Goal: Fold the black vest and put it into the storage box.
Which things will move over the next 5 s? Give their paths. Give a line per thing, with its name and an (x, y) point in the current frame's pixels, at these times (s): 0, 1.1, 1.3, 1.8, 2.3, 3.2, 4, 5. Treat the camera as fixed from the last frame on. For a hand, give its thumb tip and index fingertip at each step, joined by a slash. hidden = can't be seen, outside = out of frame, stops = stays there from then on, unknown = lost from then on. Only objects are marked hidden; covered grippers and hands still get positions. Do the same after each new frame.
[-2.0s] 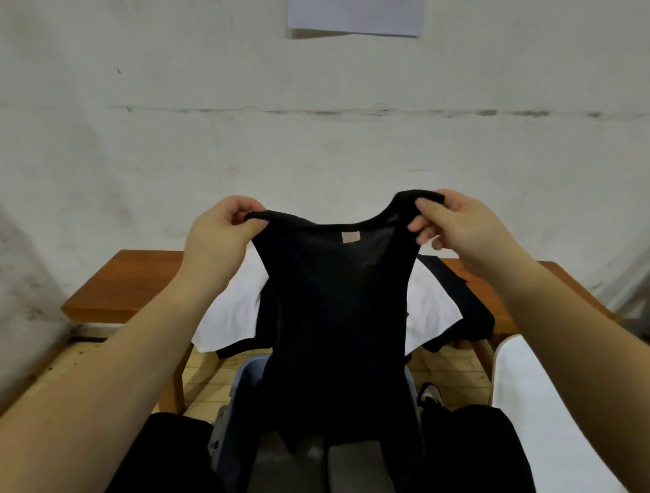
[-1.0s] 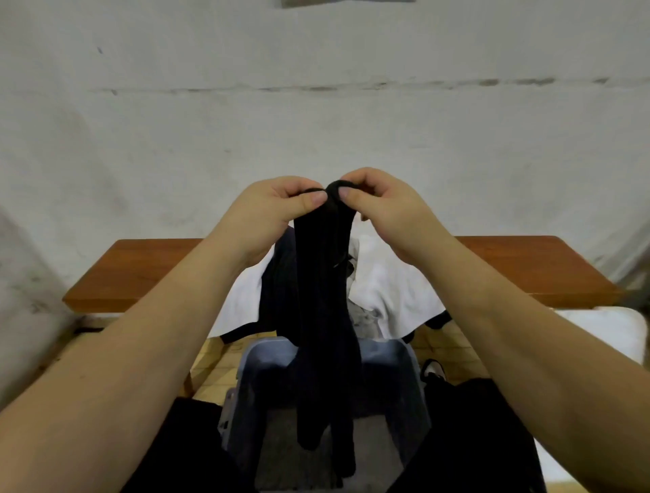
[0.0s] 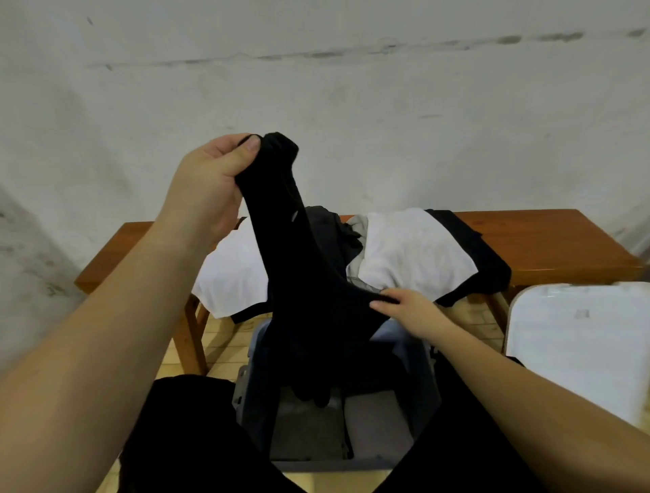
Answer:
black vest: (310, 290) (342, 310) (361, 301) (384, 295) (329, 293) (334, 281) (336, 279) (332, 219)
left hand: (257, 144)/(271, 146) (327, 256)/(339, 275) (338, 279)/(355, 281) (353, 291)/(369, 280) (251, 228)/(260, 226) (181, 207)/(188, 208) (203, 239)/(214, 231) (153, 120)/(179, 114)
right hand: (370, 303)/(371, 303) (383, 207)/(352, 205) (395, 199)/(370, 204) (415, 193)/(406, 201) (450, 211)/(428, 224) (485, 199)/(474, 200) (492, 214)/(479, 196) (513, 111)/(489, 101)

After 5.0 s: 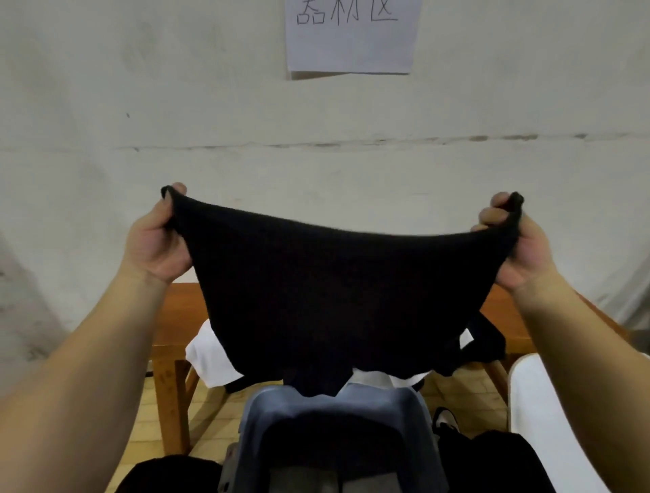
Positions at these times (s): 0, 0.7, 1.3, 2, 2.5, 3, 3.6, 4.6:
black vest: (335, 295) (332, 311) (340, 348) (341, 317) (328, 311) (343, 296) (405, 277) (407, 320)
left hand: (181, 206)/(204, 202) (344, 214)/(347, 216) (338, 233)/(363, 249) (305, 320)/(299, 312) (274, 240)/(280, 238) (278, 229)/(285, 233) (349, 207)/(353, 215) (364, 341)/(368, 337)
right hand: (486, 206)/(466, 200) (344, 228)/(344, 220) (338, 245)/(332, 230) (352, 220)/(366, 217) (405, 258)/(411, 252) (421, 246)/(430, 248) (481, 206)/(475, 210) (460, 353)/(454, 344)

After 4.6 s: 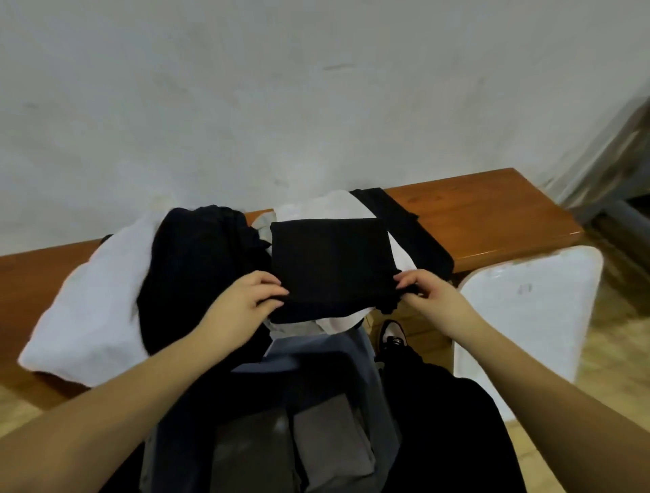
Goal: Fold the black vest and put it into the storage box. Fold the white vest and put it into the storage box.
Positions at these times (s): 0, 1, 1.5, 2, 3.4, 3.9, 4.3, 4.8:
black vest: (333, 266) (339, 271) (354, 275) (352, 314) (315, 434) (318, 440) (311, 442) (318, 457)
left hand: (276, 306)/(283, 297) (307, 274)/(307, 273) (330, 255)/(333, 257) (311, 276)/(317, 277) (288, 458)/(290, 457) (279, 466)/(274, 475) (275, 427)/(275, 436) (299, 323)/(302, 316)
right hand: (403, 298)/(395, 290) (386, 302)/(387, 300) (403, 284)/(377, 301) (394, 340)/(373, 341) (357, 434)/(358, 432) (356, 456)/(361, 458) (319, 435)/(325, 445) (354, 315)/(343, 290)

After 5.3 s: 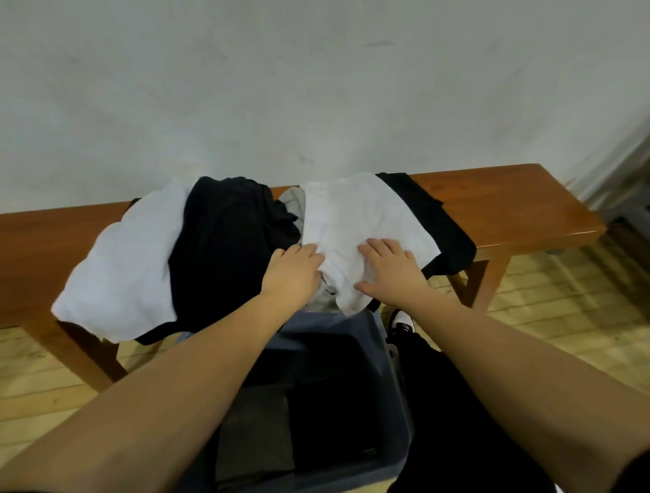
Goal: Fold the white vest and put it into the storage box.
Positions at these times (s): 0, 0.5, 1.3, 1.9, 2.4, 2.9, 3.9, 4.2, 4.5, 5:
white vest: (361, 224) (364, 221) (350, 92) (284, 276) (237, 293) (206, 289) (296, 317) (270, 317) (282, 372) (275, 354)
left hand: (317, 266)/(323, 250) (328, 238)/(325, 254) outside outside outside (24, 61)/(48, 69) (159, 256)/(176, 264) (161, 177)/(197, 172) (247, 197)/(265, 205) (251, 330)/(255, 328)
right hand: (355, 282)/(360, 243) (325, 270)/(349, 238) (487, 3)/(468, 2) outside (292, 232)/(288, 216) (320, 229)/(306, 229) (396, 160)/(392, 170) (338, 233)/(338, 212) (259, 236)/(252, 225) (297, 163)/(293, 173)

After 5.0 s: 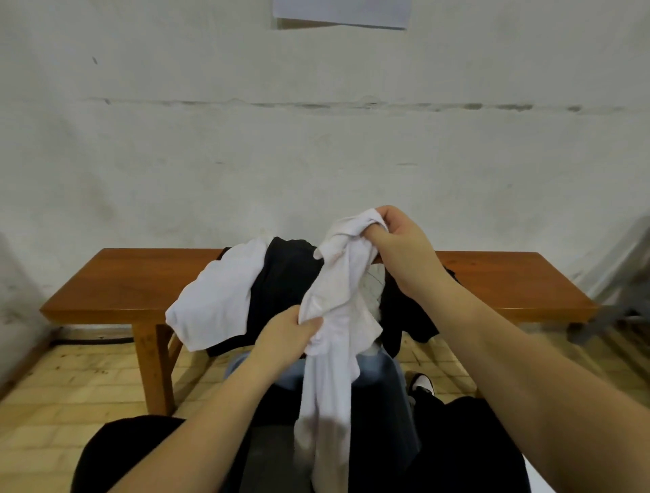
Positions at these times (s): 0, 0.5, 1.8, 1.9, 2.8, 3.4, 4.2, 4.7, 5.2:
white vest: (335, 330) (348, 313) (328, 350) (329, 352) (330, 334) (319, 303) (314, 307) (331, 315) (338, 296)
left hand: (320, 319)/(320, 322) (274, 277)/(281, 265) (258, 246)/(267, 242) (262, 245)/(270, 237) (261, 211)/(263, 217) (323, 163)/(322, 177) (311, 142)/(312, 150) (293, 217)/(283, 224) (327, 311)/(315, 296)
right hand: (364, 222)/(361, 227) (397, 244)/(405, 251) (409, 256)/(390, 263) (414, 261)/(401, 270) (397, 230)/(413, 245) (328, 268)/(344, 253) (340, 261)/(327, 248) (355, 229)/(338, 224) (363, 205)/(346, 203)

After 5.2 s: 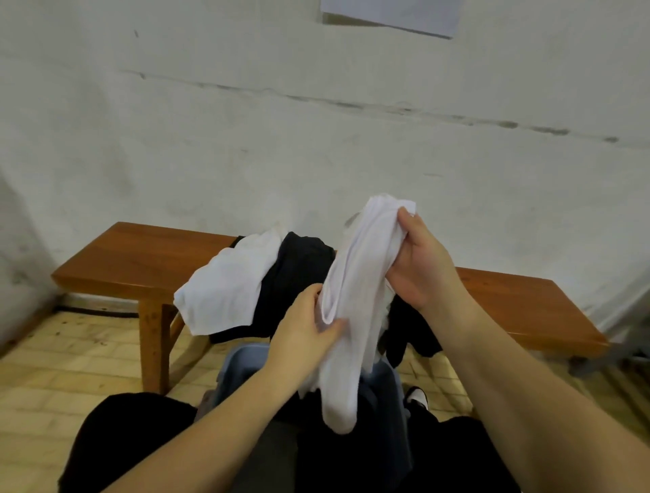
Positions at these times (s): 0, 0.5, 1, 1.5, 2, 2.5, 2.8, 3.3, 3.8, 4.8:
white vest: (357, 300) (341, 328) (339, 322) (327, 317) (338, 313) (343, 281) (355, 312) (348, 296) (345, 304) (362, 281)
left hand: (343, 314)/(333, 297) (276, 242)/(286, 243) (216, 208)/(215, 217) (208, 232)/(220, 225) (226, 230)/(227, 235) (217, 185)/(223, 190) (270, 150)/(282, 145) (386, 200)/(405, 197) (370, 207)/(361, 218) (324, 195)/(331, 202)
right hand: (395, 211)/(377, 207) (448, 249)/(434, 251) (482, 260)/(472, 264) (477, 275)/(464, 272) (481, 270)/(477, 273) (498, 239)/(485, 239) (485, 176)/(481, 178) (378, 217)/(383, 210) (370, 220)/(377, 219) (441, 242)/(442, 239)

